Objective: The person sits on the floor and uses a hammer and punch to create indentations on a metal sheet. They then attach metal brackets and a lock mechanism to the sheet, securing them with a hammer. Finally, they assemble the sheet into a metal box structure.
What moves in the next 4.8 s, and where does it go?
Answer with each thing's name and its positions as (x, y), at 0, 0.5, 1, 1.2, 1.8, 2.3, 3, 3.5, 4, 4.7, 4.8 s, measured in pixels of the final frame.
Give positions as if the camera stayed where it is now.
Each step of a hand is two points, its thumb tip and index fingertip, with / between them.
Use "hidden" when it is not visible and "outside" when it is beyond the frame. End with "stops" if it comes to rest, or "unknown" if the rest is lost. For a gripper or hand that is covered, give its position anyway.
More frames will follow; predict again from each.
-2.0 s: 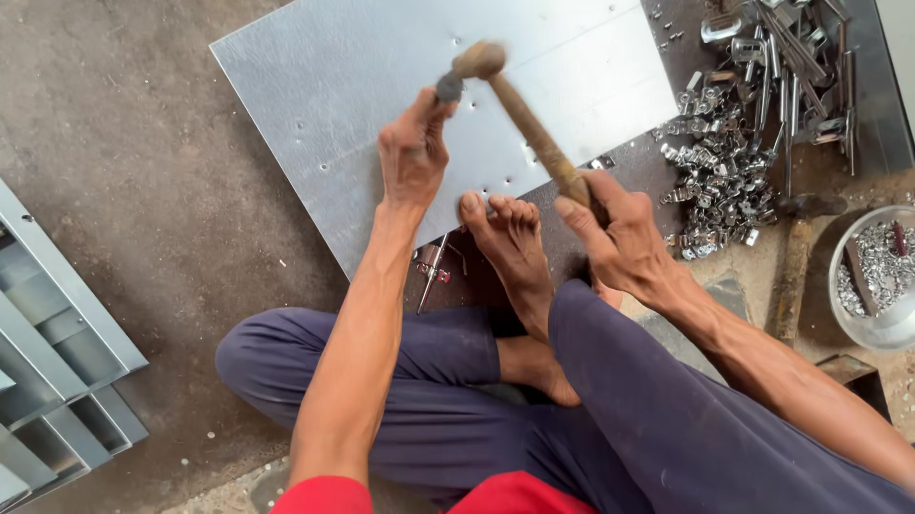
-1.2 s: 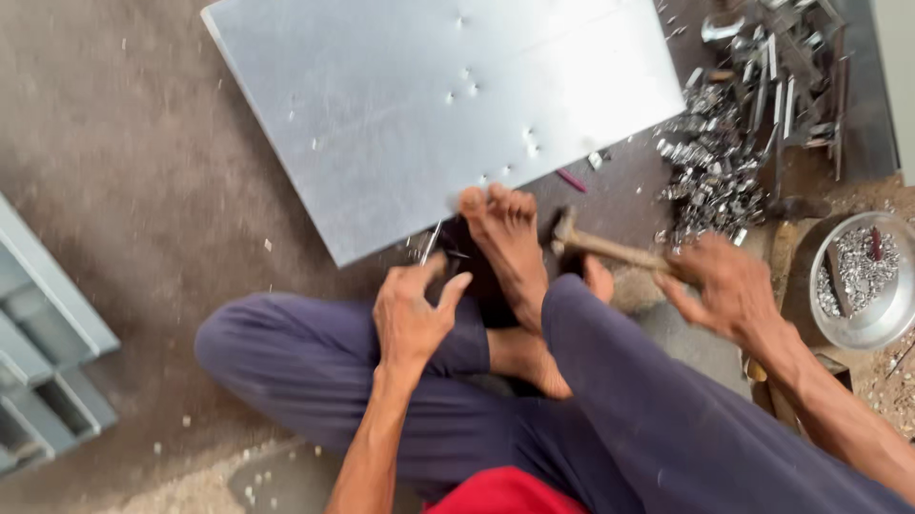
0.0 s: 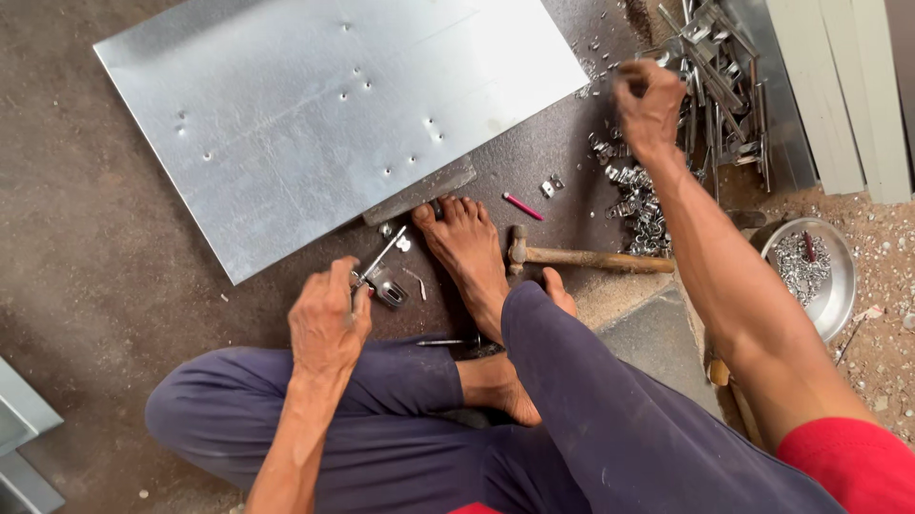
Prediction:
galvanized sheet-metal tray panel: (336, 107) (336, 107) (336, 107) (336, 107) (336, 107) (336, 107) (336, 107) (336, 107) (337, 80) (332, 87) (324, 94)
sliding bolt latch with hasp: (377, 271) (324, 274) stops
small steel bracket: hidden hidden hidden hidden (396, 217) (424, 210) (442, 228) (412, 152) (404, 152) hidden hidden
rectangular iron anvil block: (419, 193) (419, 193) (419, 193) (419, 193) (419, 193) (419, 193) (419, 193) (419, 193) (419, 193) (405, 182) (404, 180)
left hand: (361, 296)/(350, 268) (378, 289)/(346, 258) (371, 297)/(346, 276) (384, 272)/(349, 248) (403, 234)/(398, 216) (433, 238)/(426, 214) (433, 244)/(431, 223) (393, 159)/(393, 152) (358, 226)/(364, 212) (410, 161)/(398, 141) (404, 153)/(401, 151)
right hand: (619, 78)/(615, 75) (612, 62)/(611, 62) (644, 81)/(641, 80) (630, 105)/(627, 101) (500, 198)/(491, 190) (446, 231)/(446, 222) (452, 220)/(448, 208) (429, 138)/(429, 129) (419, 206)/(399, 162) (417, 106)/(401, 115) (436, 107)/(413, 122)

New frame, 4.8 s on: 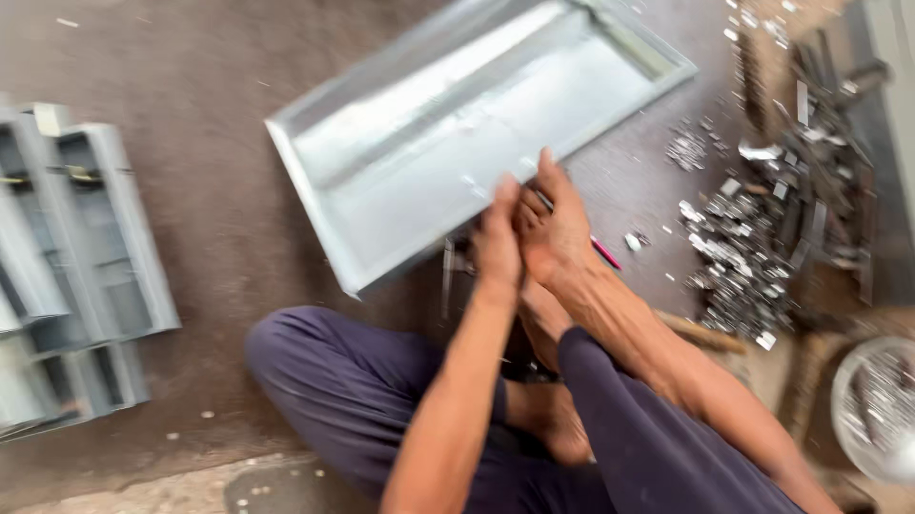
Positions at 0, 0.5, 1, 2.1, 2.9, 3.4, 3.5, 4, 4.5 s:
galvanized sheet-metal tray panel: (475, 128) (438, 95) (446, 139) (449, 143) (444, 131) (463, 117) (490, 116) (508, 119) (512, 140)
wooden-handled ball-peen hammer: (698, 333) (698, 333) (698, 333) (584, 214) (692, 173) (639, 98) (639, 109) (587, 211) (610, 246)
rectangular iron anvil block: (501, 208) (501, 206) hidden (519, 202) stops
left hand: (509, 190)/(504, 189) (446, 131)/(449, 135) (495, 228)/(492, 233) (493, 207)/(471, 185) (486, 213)/(451, 181) (466, 183)/(475, 185) (499, 177)/(502, 183) (504, 200)/(483, 181) (498, 202)/(470, 175)
right hand: (549, 158)/(524, 167) (470, 194)/(516, 153) (585, 193)/(596, 192) (607, 270)/(612, 282) (504, 278)/(502, 267) (585, 180)/(617, 163) (588, 170)/(618, 150) (615, 280)/(608, 278) (632, 302)/(645, 309)

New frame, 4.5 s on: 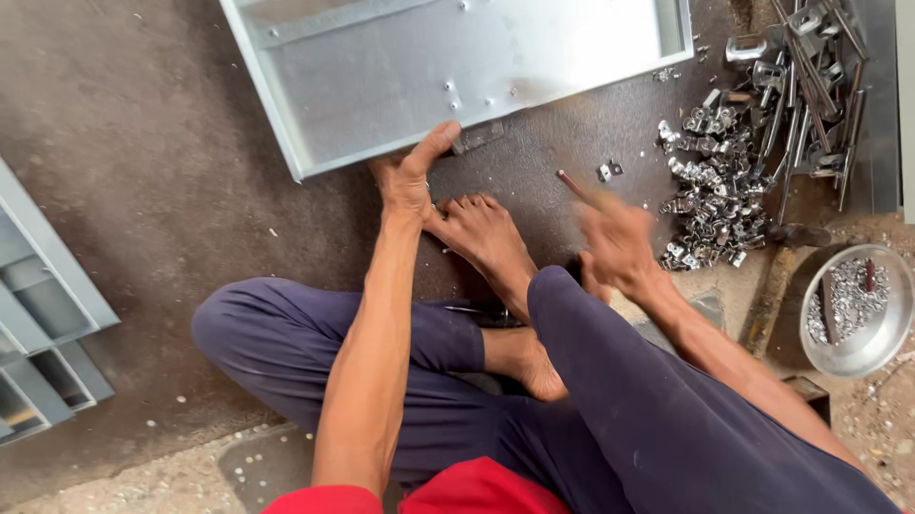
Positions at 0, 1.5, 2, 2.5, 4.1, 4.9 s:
galvanized sheet-metal tray panel: (457, 57) outside outside outside outside outside
wooden-handled ball-peen hammer: (579, 171) (590, 220) stops
small steel bracket: hidden (521, 88) (572, 137) (570, 158) outside hidden
left hand: (451, 134)/(417, 102) (513, 91)/(517, 76) (566, 152)/(561, 144) (562, 169)/(561, 166) unknown
right hand: (604, 227)/(617, 233) (699, 51)/(699, 37) (588, 160)/(596, 145) (577, 191)/(583, 177) outside (513, 42)/(515, 60)

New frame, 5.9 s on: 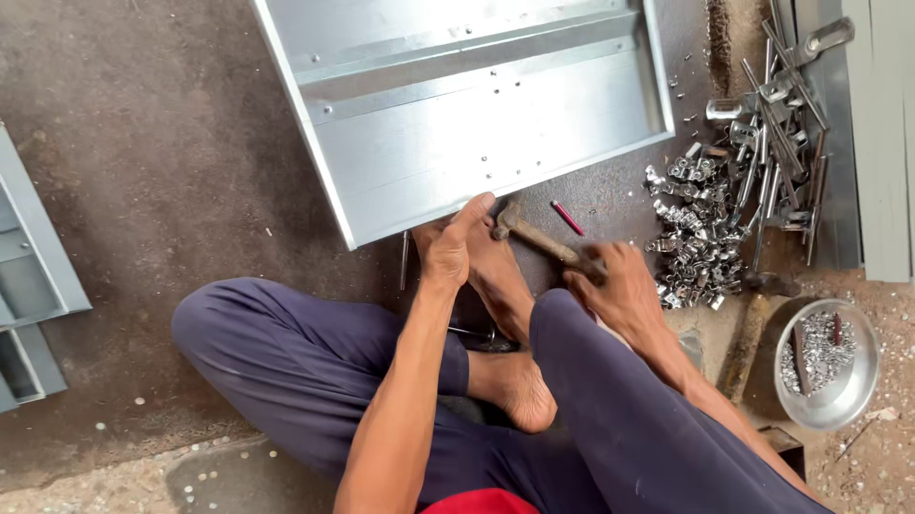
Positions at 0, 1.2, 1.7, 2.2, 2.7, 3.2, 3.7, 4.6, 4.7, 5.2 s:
galvanized sheet-metal tray panel: (465, 93) (487, 100) (491, 111) (529, 52) (510, 56) (522, 85) (521, 73) (530, 57) (531, 36) (521, 32)
wooden-handled ball-peen hammer: (546, 244) (573, 179) (545, 211) (579, 240) (579, 240) (579, 240) (611, 236) (570, 190) (629, 171) (595, 248)
rectangular iron anvil block: hidden hidden hidden (524, 158) (510, 144) stops
left hand: (489, 209)/(471, 190) (483, 191)/(462, 161) (485, 200)/(466, 172) (472, 84)/(481, 88) (457, 111)/(456, 116) (361, 71)/(337, 74) (416, 131)/(388, 111) (415, 126)/(383, 111) (414, 124)/(384, 102) (403, 108)/(359, 81)
right hand: (566, 259)/(580, 239) (601, 266)/(603, 250) (593, 273)/(594, 266) (508, 190)/(535, 151) (497, 155)/(511, 113) (544, 200)/(550, 172) (617, 295)/(612, 277) (598, 245)/(597, 279) (632, 244)/(621, 277) (605, 288)/(610, 306)

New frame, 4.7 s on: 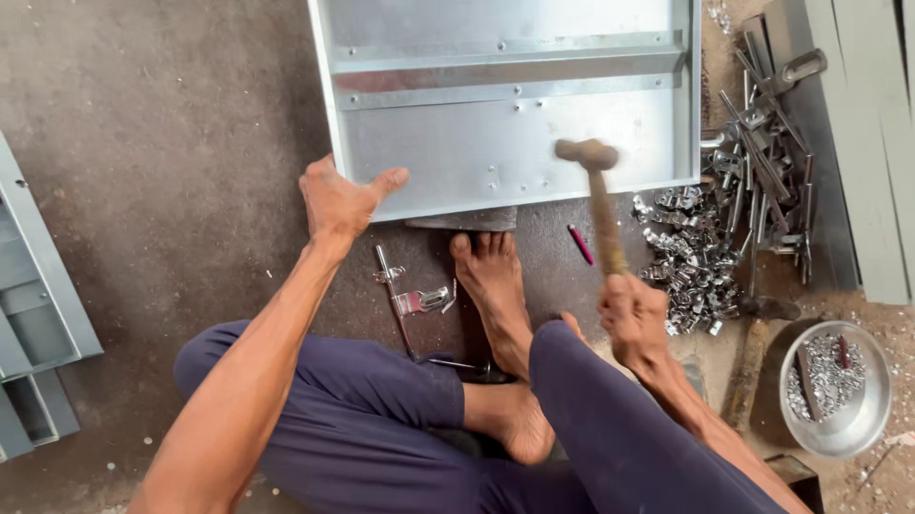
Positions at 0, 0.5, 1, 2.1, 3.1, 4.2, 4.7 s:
galvanized sheet-metal tray panel: (508, 86) (497, 82) (388, 19) (455, 152) stops
wooden-handled ball-peen hammer: (602, 214) (582, 282) (532, 250) (563, 304) stops
sliding bolt latch with hasp: (405, 300) (405, 300) (405, 300) (338, 195) (418, 122) (428, 128) (429, 131)
left hand: (401, 171)/(372, 151) (389, 157)/(348, 134) outside/(264, 16) (348, 174)/(350, 158) (454, 113)/(457, 104) (448, 129)/(443, 114) (452, 125)/(453, 117)
right hand: (616, 279)/(609, 310) (596, 320)/(603, 336) (541, 281)/(541, 249) (640, 144)/(671, 112) (645, 89)/(643, 87) (460, 89)/(462, 79) (475, 128)/(466, 121)

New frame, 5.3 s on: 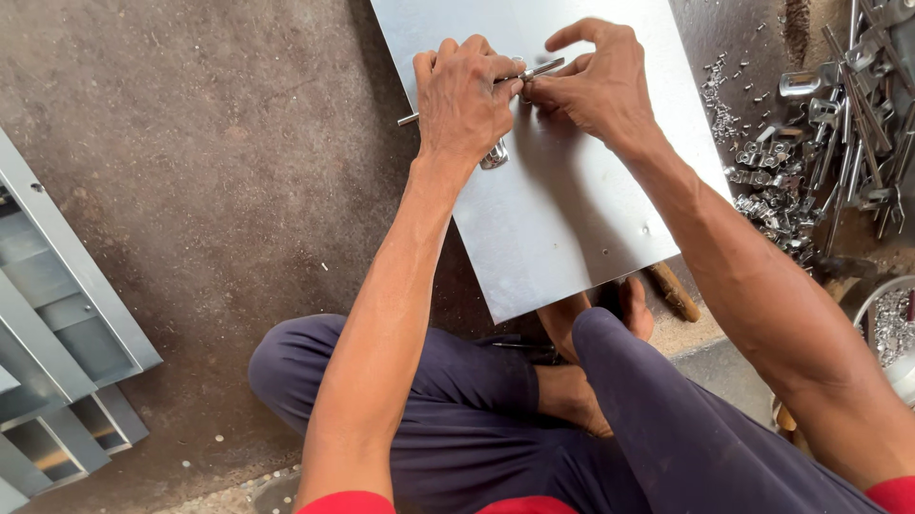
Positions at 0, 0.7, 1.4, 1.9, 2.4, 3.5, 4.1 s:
galvanized sheet-metal tray panel: (550, 143) (647, 108) (659, 90) (510, 112) (492, 106) (430, 84) (446, 135)
wooden-handled ball-peen hammer: (672, 290) (672, 290) (672, 290) (672, 290) (672, 290) (642, 243) (692, 242)
sliding bolt latch with hasp: (493, 89) (689, 10) (607, 158) (576, 214) (573, 203) (511, 189) (548, 242)
left hand: (515, 86)/(519, 72) (686, 155)/(658, 13) outside/(914, 202) (510, 300)/(516, 266) (445, 177)/(473, 152) (401, 137)/(435, 109) (456, 185)/(475, 168)
right hand: (535, 85)/(552, 49) outside (794, 95)/(751, 64) (590, 141)/(538, 143) (575, 136)/(521, 137) (582, 174)/(604, 138) (717, 313)/(710, 283)

